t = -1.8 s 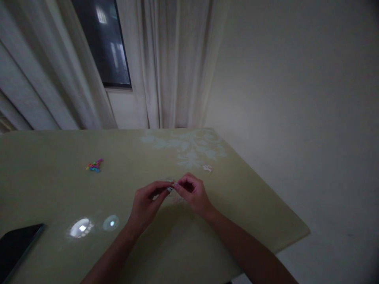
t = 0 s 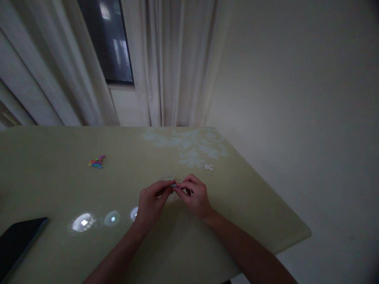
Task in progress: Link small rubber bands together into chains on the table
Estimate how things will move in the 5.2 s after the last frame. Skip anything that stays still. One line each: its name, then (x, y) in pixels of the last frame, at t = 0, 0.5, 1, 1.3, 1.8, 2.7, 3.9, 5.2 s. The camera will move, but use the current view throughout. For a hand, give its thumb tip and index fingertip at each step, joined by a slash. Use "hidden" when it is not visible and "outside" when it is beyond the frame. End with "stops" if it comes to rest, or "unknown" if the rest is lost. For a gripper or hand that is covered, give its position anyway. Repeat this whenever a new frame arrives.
small purple rubber band: hidden hidden hidden hidden hidden (153, 195) (150, 179) (176, 184)
left hand: (172, 186)/(175, 183) (167, 183)/(168, 175) (163, 192)/(165, 174) (163, 194)/(164, 176) (150, 193)/(151, 192) (144, 195)/(147, 197) (148, 183)/(149, 182) (173, 189)/(176, 187)
right hand: (174, 188)/(174, 188) (178, 183)/(180, 184) (173, 181)/(174, 182) (172, 181)/(173, 184) (188, 187)/(186, 188) (189, 186)/(190, 186) (188, 181)/(188, 181) (174, 188)/(175, 190)

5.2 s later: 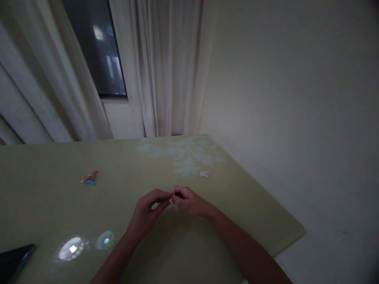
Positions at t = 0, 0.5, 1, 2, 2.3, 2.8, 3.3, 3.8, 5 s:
small pale pink rubber band: (174, 196) (172, 194) (172, 197) (179, 182) hidden hidden hidden hidden hidden
left hand: (169, 200)/(172, 198) (167, 200)/(171, 198) (165, 199)/(172, 196) (165, 200)/(168, 197) (165, 198)/(168, 196) (165, 197)/(168, 194) (165, 197)/(170, 193) (166, 197)/(168, 192) (158, 198)/(157, 183)
right hand: (170, 199)/(172, 201) (170, 195)/(172, 196) (169, 197)/(168, 197) (179, 186)/(177, 183) (182, 184)/(179, 181) (178, 186)/(178, 189) (170, 194)/(171, 198) (167, 197)/(170, 195) (169, 200)/(169, 199)

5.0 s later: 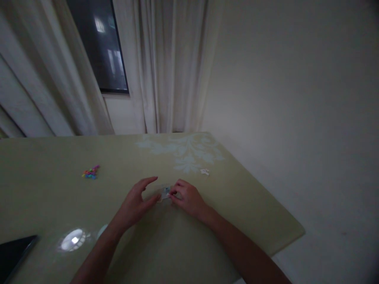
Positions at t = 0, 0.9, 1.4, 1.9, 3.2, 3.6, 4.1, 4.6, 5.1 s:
left hand: (158, 193)/(157, 179) (161, 204)/(165, 185) (150, 198)/(151, 196) (147, 206)/(147, 207) (156, 189)/(157, 190) (158, 188)/(158, 188) (153, 190)/(160, 189) (162, 194)/(167, 193) (174, 203)/(177, 200)
right hand: (169, 196)/(169, 195) (171, 200)/(172, 200) (177, 201)/(179, 199) (175, 205)/(173, 204) (176, 185)/(175, 185) (173, 186)/(172, 186) (174, 186)/(173, 187) (172, 191)/(172, 190) (180, 185)/(181, 186)

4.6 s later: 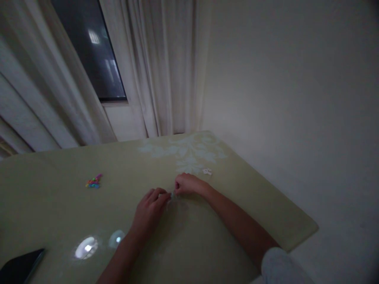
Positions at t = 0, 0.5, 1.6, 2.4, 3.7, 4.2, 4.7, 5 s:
clear plastic box of rubber bands: (170, 198) (170, 198) (170, 198) (170, 198) (170, 198) (172, 206) stops
left hand: (166, 198)/(171, 196) (179, 206)/(182, 203) (159, 191)/(160, 191) (156, 200)/(165, 197) (164, 195)/(167, 193) (165, 195)/(167, 192) (170, 209)/(167, 189) (168, 215)/(169, 190)
right hand: (176, 194)/(176, 193) (184, 188)/(185, 188) (185, 188)/(185, 189) (185, 188)/(186, 189) (142, 279)/(154, 267) unknown

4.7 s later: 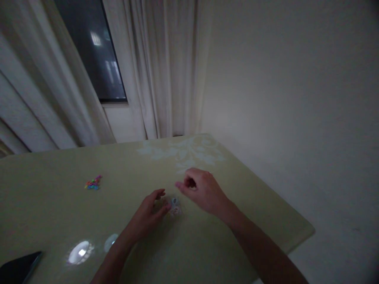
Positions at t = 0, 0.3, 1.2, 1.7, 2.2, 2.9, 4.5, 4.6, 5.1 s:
clear plastic box of rubber bands: (174, 207) (173, 207) (182, 205) (181, 206) (181, 207) (180, 205) (208, 171) stops
clear lid with white label: (204, 174) (203, 174) (189, 186) (184, 199) (182, 202) (182, 201) (208, 167) stops
left hand: (169, 212)/(166, 192) (167, 218)/(168, 193) (177, 214)/(176, 195) (176, 214)/(173, 191) (175, 214)/(177, 195) (175, 217)/(178, 199) unknown
right hand: (180, 187)/(189, 189) (200, 181)/(201, 171) (189, 187)/(187, 175) (183, 211)/(177, 188) (181, 219)/(173, 200) (184, 219)/(178, 197) (177, 203)/(174, 205) (176, 209)/(171, 209) (182, 216)/(179, 213)

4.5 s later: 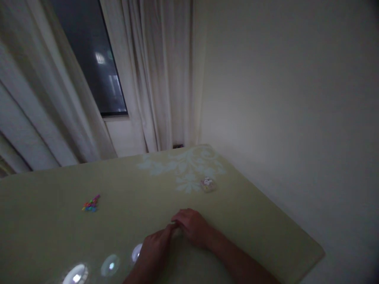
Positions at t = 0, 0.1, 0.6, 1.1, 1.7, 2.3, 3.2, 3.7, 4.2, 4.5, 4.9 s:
clear plastic box of rubber bands: (208, 186) (208, 186) (208, 186) (208, 186) (207, 187) (174, 222) (176, 230) (175, 231) (175, 231) (171, 223) (166, 217)
clear lid with white label: (208, 181) (208, 181) (208, 181) (208, 181) (207, 181) (173, 215) (176, 224) (176, 225) (176, 224) (180, 213) (199, 193)
right hand: (177, 222)/(175, 225) (177, 229)/(171, 229) (183, 237)/(180, 233) (182, 229)/(180, 223) (204, 190)/(203, 183) (179, 238)/(173, 219) (178, 246)/(172, 213) (178, 247)/(173, 214) (177, 247)/(173, 213) (177, 234)/(179, 201) (195, 203)/(200, 189)

